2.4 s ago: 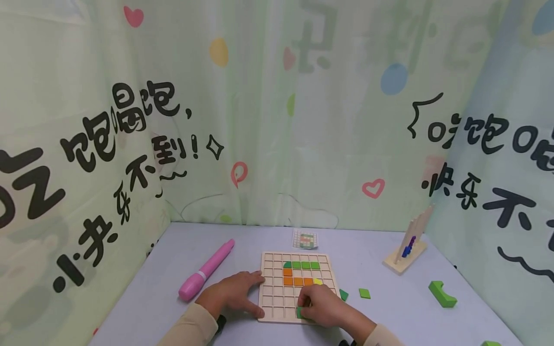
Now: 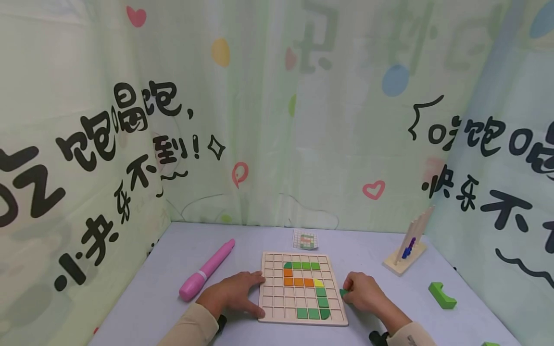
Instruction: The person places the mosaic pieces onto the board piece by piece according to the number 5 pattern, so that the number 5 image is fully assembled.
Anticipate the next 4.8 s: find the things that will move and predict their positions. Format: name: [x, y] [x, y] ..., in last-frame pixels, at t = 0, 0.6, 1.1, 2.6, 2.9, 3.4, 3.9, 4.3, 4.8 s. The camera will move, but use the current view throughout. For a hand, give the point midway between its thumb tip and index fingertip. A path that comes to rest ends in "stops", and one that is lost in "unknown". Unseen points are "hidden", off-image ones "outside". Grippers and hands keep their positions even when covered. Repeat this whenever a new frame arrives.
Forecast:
dark green quarter-circle mosaic tile: [344, 293] [307, 299] [290, 309] stops
light green square mosaic tile: [364, 294] [364, 294] [364, 294] [364, 294] [364, 294] [364, 294] [364, 294] [365, 293] [339, 291]
right hand: [350, 290] [315, 295] [297, 304] [314, 297] [334, 291] [360, 284] [366, 291] [367, 291] [343, 287]

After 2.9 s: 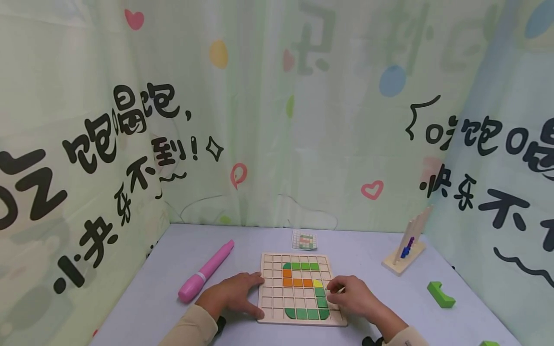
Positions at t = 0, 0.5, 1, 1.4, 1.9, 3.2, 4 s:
light green square mosaic tile: [363, 294] [363, 294] [363, 294] [364, 292] [338, 291] [287, 299] [289, 301]
right hand: [333, 291] [359, 283] [365, 291] [366, 291] [342, 287] [292, 295] [294, 294]

